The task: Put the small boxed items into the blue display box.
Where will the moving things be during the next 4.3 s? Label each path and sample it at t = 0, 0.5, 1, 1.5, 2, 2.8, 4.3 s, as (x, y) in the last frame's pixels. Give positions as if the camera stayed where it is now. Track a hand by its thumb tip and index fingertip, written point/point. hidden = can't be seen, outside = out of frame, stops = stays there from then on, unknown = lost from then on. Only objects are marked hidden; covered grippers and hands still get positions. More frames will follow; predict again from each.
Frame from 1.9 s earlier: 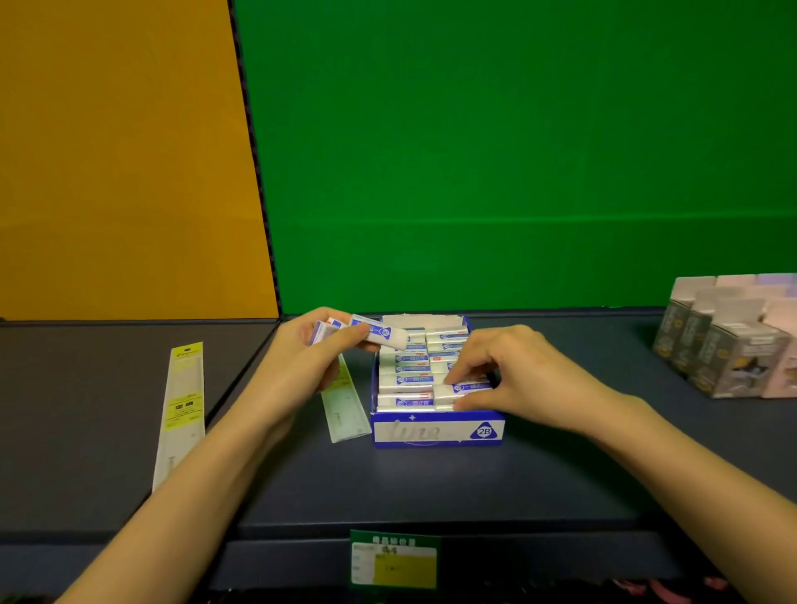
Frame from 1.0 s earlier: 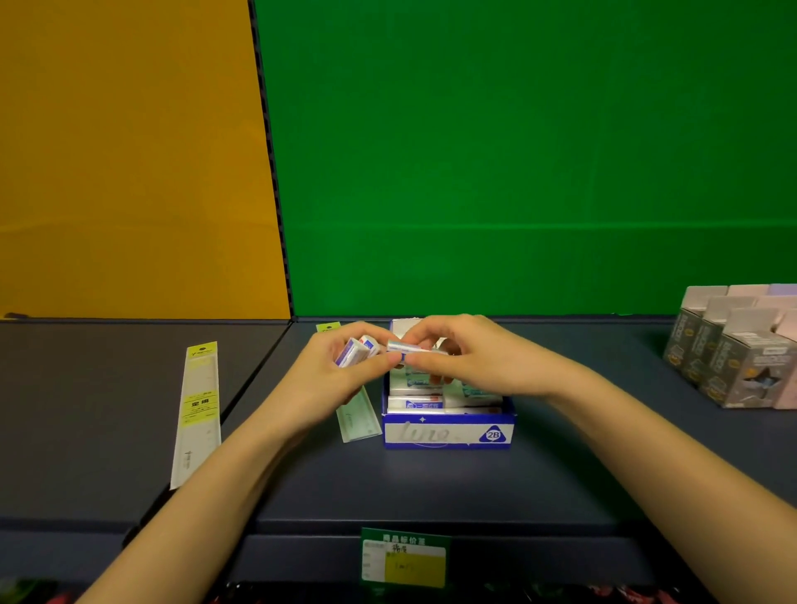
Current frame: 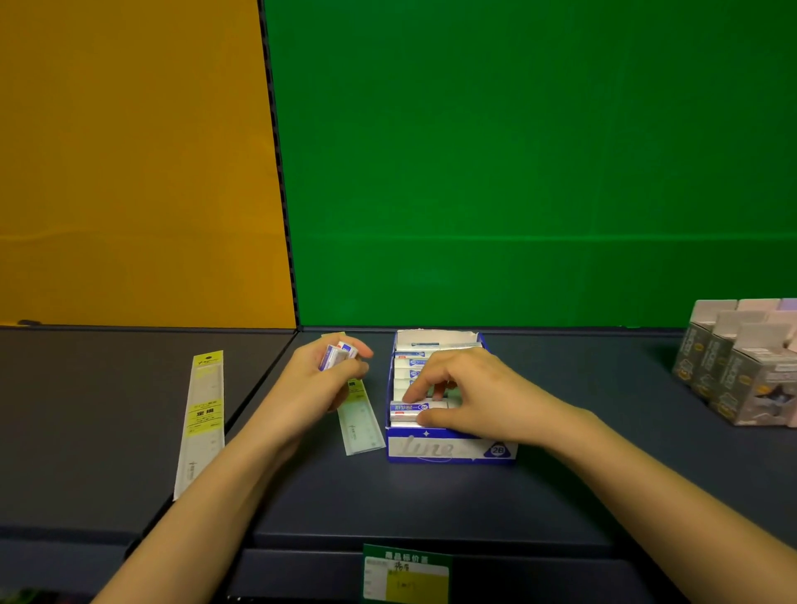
small blue and white eraser: (344, 352) (383, 359) (467, 364) (479, 416) stops
small blue and white eraser: (330, 359) (366, 367) (391, 338) (420, 370) (424, 397) (430, 421) (424, 421)
left hand: (363, 359)/(376, 355) (388, 382)/(409, 376) (432, 349)/(431, 342) (429, 373)/(418, 377) (440, 404)/(449, 383) (430, 418)/(440, 414) (424, 405)/(449, 384)
right hand: (411, 416)/(398, 399) (406, 362)/(391, 339) (470, 375)/(481, 357) (486, 424)/(478, 409) (488, 419)/(482, 416) (486, 418)/(486, 414) (477, 399)/(454, 385)

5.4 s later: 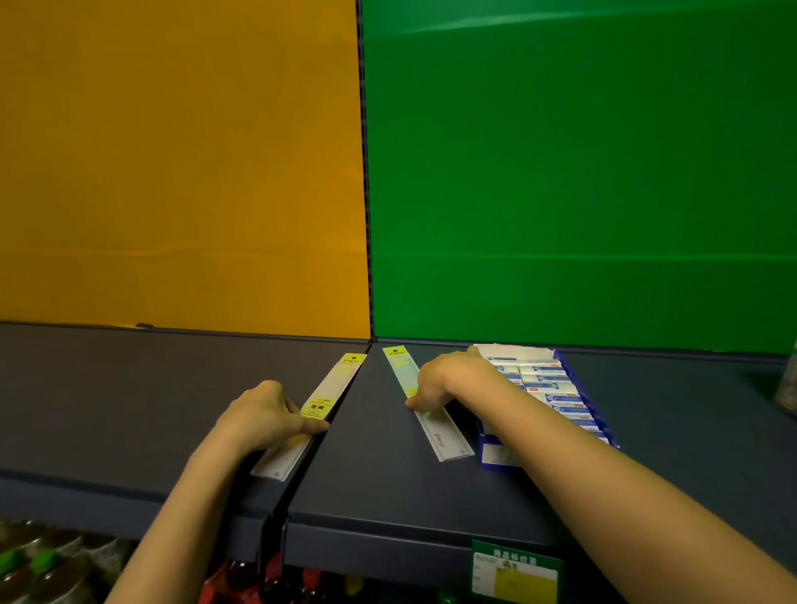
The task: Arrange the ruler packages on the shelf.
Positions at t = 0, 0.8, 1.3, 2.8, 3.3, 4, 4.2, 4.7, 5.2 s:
ruler package with yellow label: (316, 410) (300, 398) (359, 330) outside outside outside outside outside outside
ruler package with yellow label: (421, 399) (406, 410) (489, 349) outside outside outside outside outside hidden
left hand: (330, 420)/(297, 429) (321, 403)/(313, 411) (351, 336)/(374, 341) outside outside outside outside outside outside
right hand: (405, 396)/(429, 380) (397, 407)/(411, 397) (470, 328)/(479, 352) outside outside outside outside outside outside

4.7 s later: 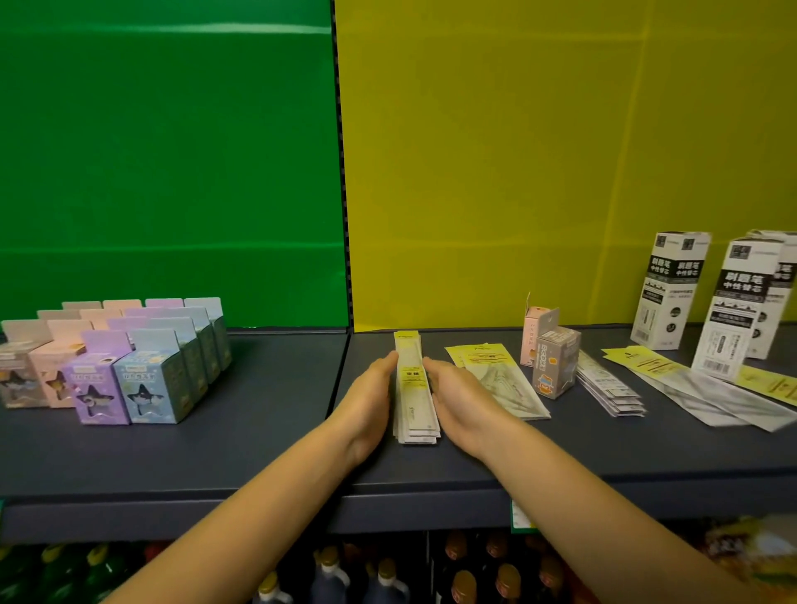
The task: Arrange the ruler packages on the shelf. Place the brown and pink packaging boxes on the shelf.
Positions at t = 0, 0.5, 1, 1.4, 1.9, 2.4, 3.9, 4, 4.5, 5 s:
pink box with star window: (537, 334) (537, 334) (537, 334) (537, 334) (533, 301) (332, 310) (28, 388) (43, 384) (70, 395) (70, 395)
brown box with star window: (557, 362) (557, 362) (556, 362) (594, 310) (659, 309) (474, 323) (49, 300) (54, 298) outside outside
left hand: (404, 355)/(418, 364) (448, 340)/(453, 337) (504, 345)/(501, 346) (541, 337)/(508, 316) (547, 302)/(525, 289) (345, 323)/(329, 280) outside outside outside outside
right hand: (413, 360)/(411, 363) (564, 338)/(576, 303) (555, 380)/(550, 331) (584, 306)/(586, 284) (652, 301)/(651, 279) (468, 321)/(465, 291) outside/(27, 258) outside/(30, 255) outside outside

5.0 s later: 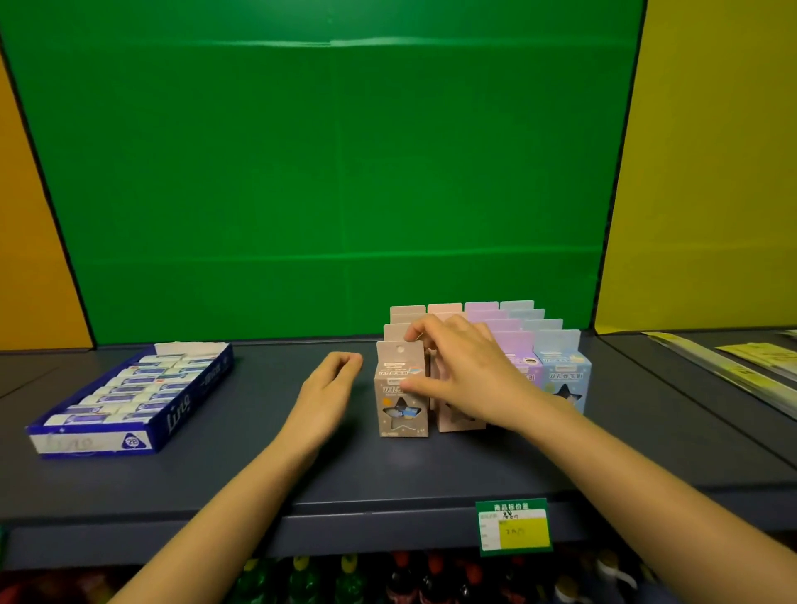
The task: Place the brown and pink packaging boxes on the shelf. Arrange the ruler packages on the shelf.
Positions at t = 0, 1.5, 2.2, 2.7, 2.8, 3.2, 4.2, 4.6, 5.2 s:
left hand: (358, 354)/(370, 360) (372, 316)/(420, 342) (506, 348)/(496, 356) outside/(757, 486) outside outside outside outside outside
right hand: (397, 376)/(404, 332) (568, 311)/(526, 345) (796, 419)/(767, 404) outside outside outside outside outside outside

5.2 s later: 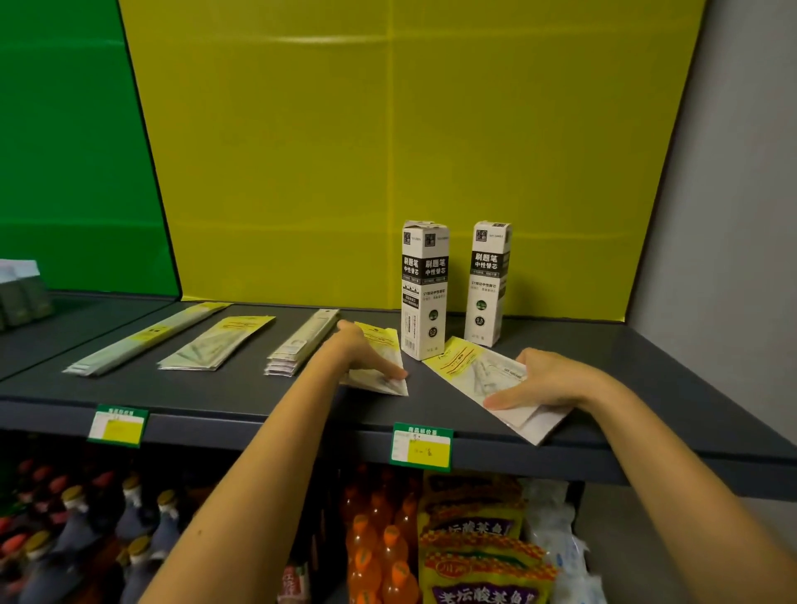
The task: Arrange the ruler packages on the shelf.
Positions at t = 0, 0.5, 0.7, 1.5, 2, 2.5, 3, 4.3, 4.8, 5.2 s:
clear set square packages with yellow tops: (377, 357) (341, 335) (278, 322) (195, 322) (220, 327) (230, 345) (239, 343) (215, 338) (231, 341) (230, 340)
clear set square packages with yellow tops: (493, 385) (545, 354) (533, 302) (243, 288) (224, 317) (223, 339) (231, 338) (206, 333) (223, 335) (222, 335)
left hand: (404, 371)/(341, 322) (348, 349)/(336, 327) (284, 336)/(267, 314) (171, 329)/(180, 312) (215, 333)/(206, 317) (200, 323)/(214, 316) (213, 306)/(221, 299) (190, 346)/(209, 324) (206, 328)/(217, 314) (195, 323)/(209, 302)
right hand: (482, 401)/(508, 382) (539, 356)/(550, 339) (528, 312)/(544, 287) (236, 291)/(257, 277) (220, 319)/(234, 313) (219, 334)/(249, 326) (220, 309)/(236, 314) (180, 331)/(226, 321) (223, 311)/(234, 323) (211, 300)/(240, 301)

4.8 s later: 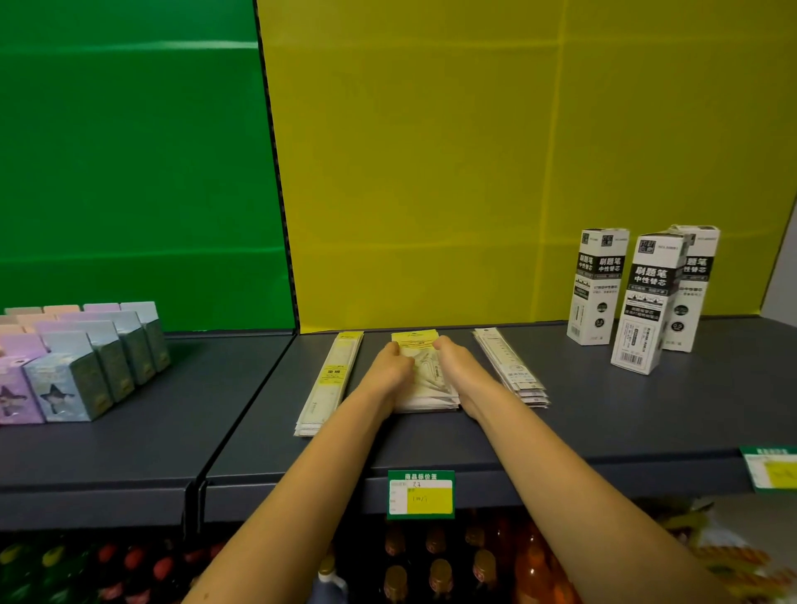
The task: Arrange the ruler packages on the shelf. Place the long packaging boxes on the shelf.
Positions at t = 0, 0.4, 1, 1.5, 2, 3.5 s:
tall black and white pen refill box: (596, 286) (596, 286) (596, 286) (596, 286) (579, 276) (662, 323)
tall black and white pen refill box: (648, 303) (648, 303) (648, 303) (648, 303) (648, 303) (705, 321)
tall black and white pen refill box: (691, 288) (691, 288) (691, 288) (691, 288) (684, 288) (765, 321)
left hand: (406, 362)/(413, 346) (397, 358)/(391, 333) (589, 306)/(587, 296) (615, 297)/(569, 273) (588, 284)/(572, 275) (701, 366)/(670, 324)
right hand: (443, 341)/(433, 353) (437, 330)/(440, 328) (752, 288)/(731, 273) (692, 305)/(702, 272) (685, 307)/(676, 284) (740, 365)/(706, 322)

